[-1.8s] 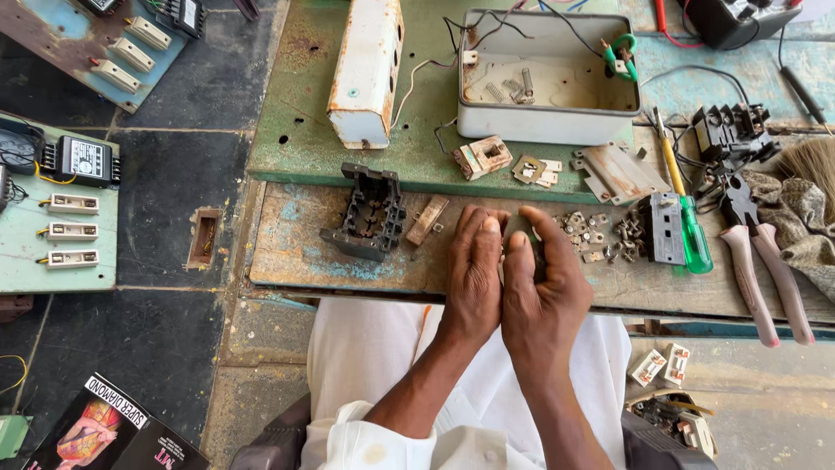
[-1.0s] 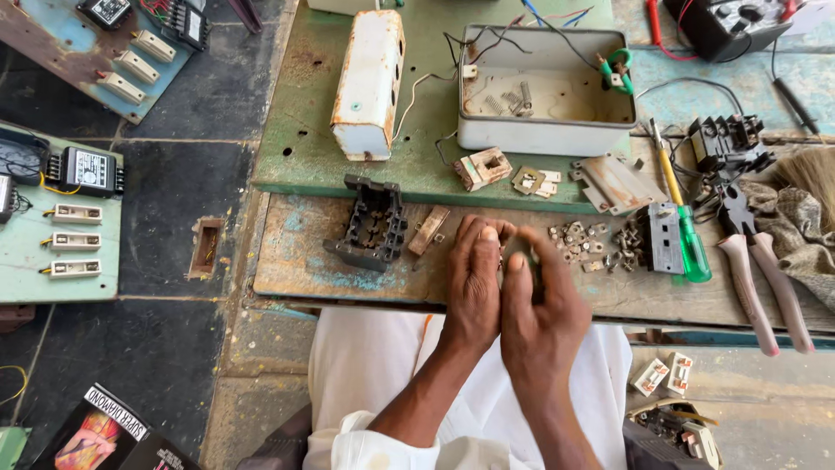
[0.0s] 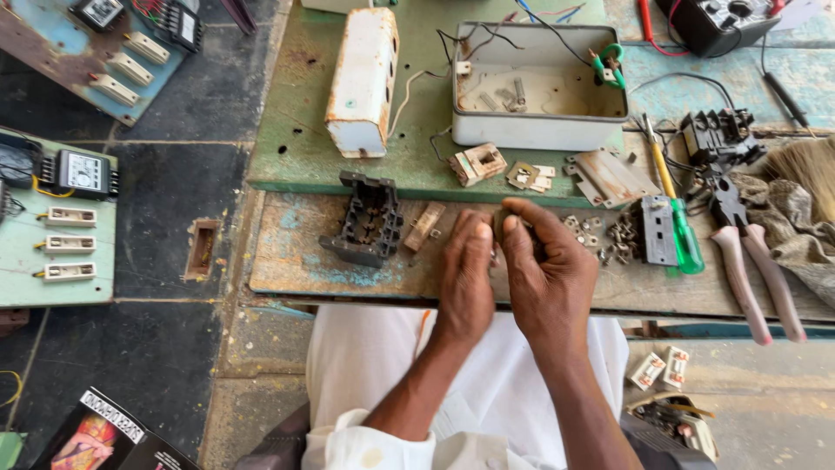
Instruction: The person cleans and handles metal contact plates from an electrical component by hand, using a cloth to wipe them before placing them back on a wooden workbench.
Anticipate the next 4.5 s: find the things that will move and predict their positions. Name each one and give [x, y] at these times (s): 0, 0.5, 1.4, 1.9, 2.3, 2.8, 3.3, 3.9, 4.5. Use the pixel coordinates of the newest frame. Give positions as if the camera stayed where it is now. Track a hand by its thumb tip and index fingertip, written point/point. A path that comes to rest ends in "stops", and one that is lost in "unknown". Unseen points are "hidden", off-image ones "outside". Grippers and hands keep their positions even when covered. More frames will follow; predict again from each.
dark abrasive disc piece: [511, 228] [539, 255] [545, 222] [521, 250] [517, 248] [517, 244] [520, 249] [518, 238] [518, 252]
left hand: [479, 224]/[504, 238] [480, 235]/[506, 218] [506, 268]/[509, 226] [481, 233]/[510, 224] [478, 233]/[507, 221] [484, 234]/[501, 219] [486, 233]/[505, 221] [486, 238]/[503, 226] [484, 230]/[505, 218]
right hand: [512, 224]/[510, 203] [540, 263]/[539, 244] [541, 232]/[558, 191] [513, 253]/[520, 221] [510, 250]/[516, 220] [508, 244]/[511, 219] [510, 250]/[514, 220] [511, 242]/[515, 215] [507, 254]/[510, 225]

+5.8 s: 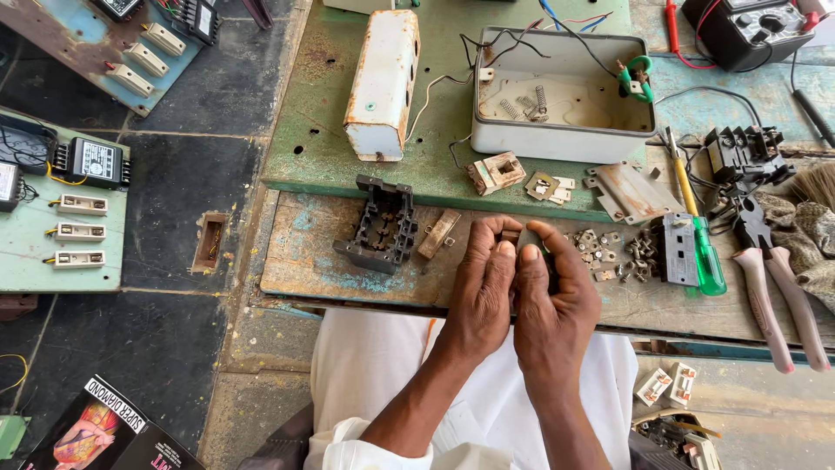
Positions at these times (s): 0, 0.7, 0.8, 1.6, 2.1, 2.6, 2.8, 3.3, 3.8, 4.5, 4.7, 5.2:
E-shaped rusty iron core: [510, 243] [498, 258] [490, 256] [521, 250] [543, 255] [500, 259] [498, 258] [498, 240] [499, 247] [497, 239] [494, 241] [499, 258]
dark abrasive disc piece: [532, 245] [549, 245] [563, 250] [504, 273] stops
left hand: [504, 245]/[522, 235] [491, 238]/[512, 223] [474, 232]/[505, 220] [512, 238]/[511, 203] [496, 277]/[489, 228] [485, 280]/[476, 240] [482, 281]/[478, 244] [491, 307]/[477, 247] [495, 314]/[478, 245] [496, 309]/[478, 244] [493, 307]/[477, 248] [498, 313]/[480, 246]
right hand: [530, 252]/[532, 227] [546, 249]/[545, 213] [560, 265]/[576, 225] [522, 287]/[526, 246] [543, 278]/[556, 243] [504, 279]/[522, 256] [498, 272]/[511, 255] [495, 253]/[508, 250] [494, 257]/[503, 256] [494, 255]/[505, 248] [492, 253]/[503, 253] [495, 270]/[505, 261]

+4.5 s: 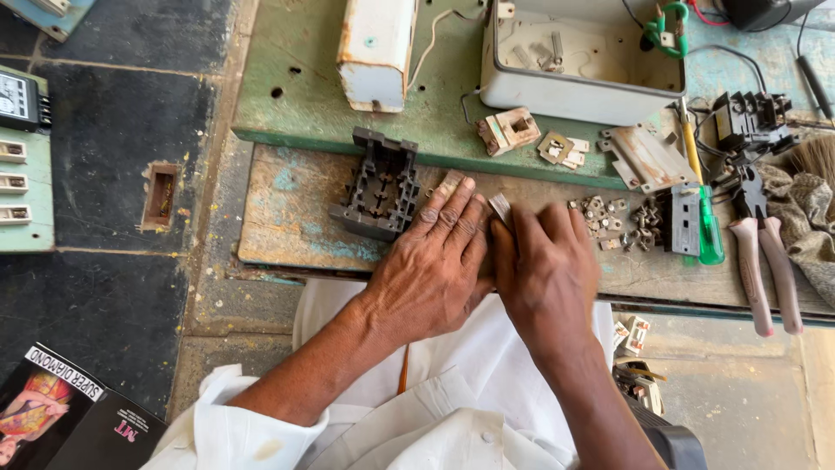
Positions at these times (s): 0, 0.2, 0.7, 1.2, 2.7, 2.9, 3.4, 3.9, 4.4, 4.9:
E-shaped rusty iron core: [502, 209] [499, 210] [506, 230] [500, 205] [500, 201] [510, 229] [499, 203] [509, 221] [500, 202] [511, 230]
left hand: [496, 284]/[479, 213] [493, 281]/[478, 217] [499, 288]/[482, 216] [497, 283]/[480, 221] [496, 285]/[482, 226] [499, 288]/[480, 226] [495, 282]/[481, 220] [496, 287]/[483, 225] [508, 301]/[480, 219] [484, 284]/[480, 225]
right hand: [498, 227]/[509, 219] [496, 225]/[507, 225] [501, 244]/[512, 234] [496, 223]/[508, 222] [498, 220]/[508, 214] [504, 240]/[519, 225] [497, 223]/[509, 223] [504, 233]/[515, 224] [499, 221]/[511, 217] [506, 242]/[519, 231]

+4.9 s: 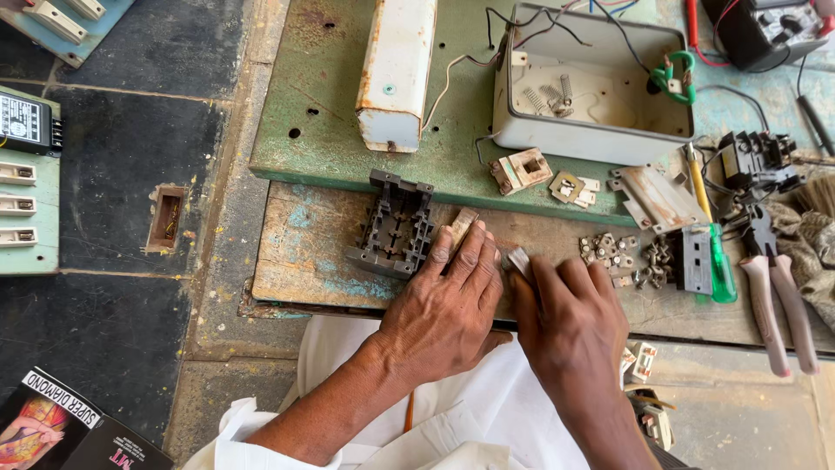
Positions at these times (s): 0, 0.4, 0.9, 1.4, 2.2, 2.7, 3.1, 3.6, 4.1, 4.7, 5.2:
E-shaped rusty iron core: [521, 262] [516, 253] [505, 225] [519, 257] [522, 260] [512, 239] [506, 236] [500, 224] [513, 248] [505, 236] [500, 224]
left hand: [493, 315]/[490, 255] [495, 312]/[488, 255] [507, 326]/[486, 252] [492, 312]/[487, 251] [511, 331]/[486, 253] [510, 327]/[486, 253] stops
right hand: [516, 274]/[528, 263] [512, 268]/[522, 260] [504, 244]/[516, 242] [515, 270]/[526, 257] [518, 271]/[530, 259] [509, 256]/[523, 259] [504, 254]/[519, 255] [500, 242]/[514, 241] [508, 263]/[524, 255] [503, 255]/[517, 256] [501, 243]/[515, 241]

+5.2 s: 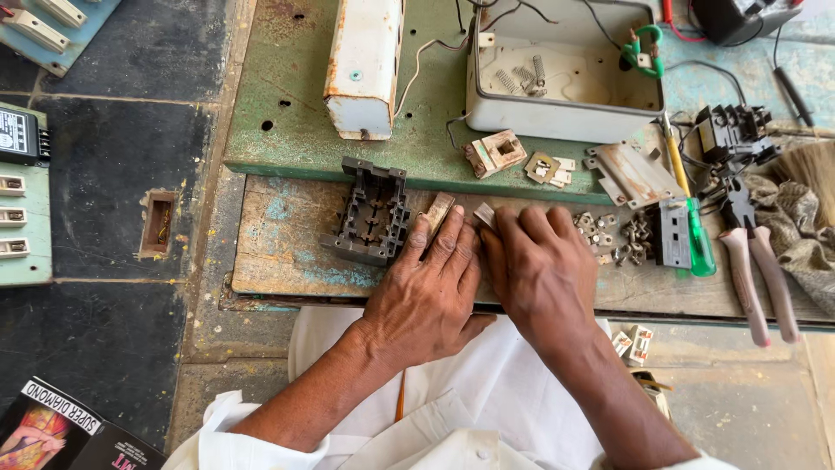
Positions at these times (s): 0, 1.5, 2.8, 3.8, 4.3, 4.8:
E-shaped rusty iron core: [485, 215] [495, 227] [487, 213] [497, 227] [499, 215] [538, 266]
left hand: [493, 317]/[468, 245] [495, 318]/[468, 240] [500, 321]/[470, 247] [504, 321]/[475, 239] [498, 324]/[475, 244] [546, 323]/[532, 225]
right hand: [486, 235]/[501, 231] [493, 245]/[506, 241] [486, 232]/[501, 227] [491, 247]/[511, 243] [498, 230]/[508, 216] [561, 249]/[528, 249]

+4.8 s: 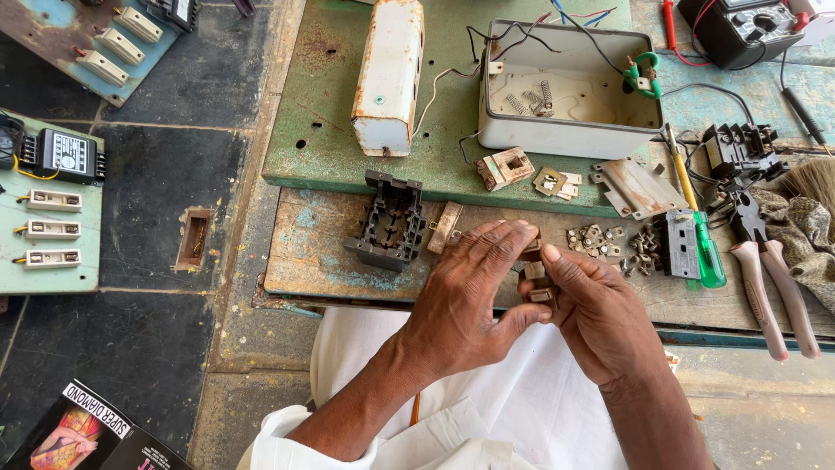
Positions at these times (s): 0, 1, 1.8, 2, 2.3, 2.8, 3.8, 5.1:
E-shaped rusty iron core: [538, 270] [538, 248] [513, 249] [489, 228] [494, 228] [496, 230] [516, 247] [498, 221]
left hand: [544, 320]/[527, 228] [490, 280]/[488, 240] [500, 304]/[478, 247] stops
right hand: [558, 253]/[528, 255] [540, 269]/[543, 249] [509, 258]/[519, 247] [493, 244]/[500, 231] [496, 244]/[503, 237] [497, 242]/[504, 224] [514, 258]/[523, 255] [499, 237]/[507, 231]

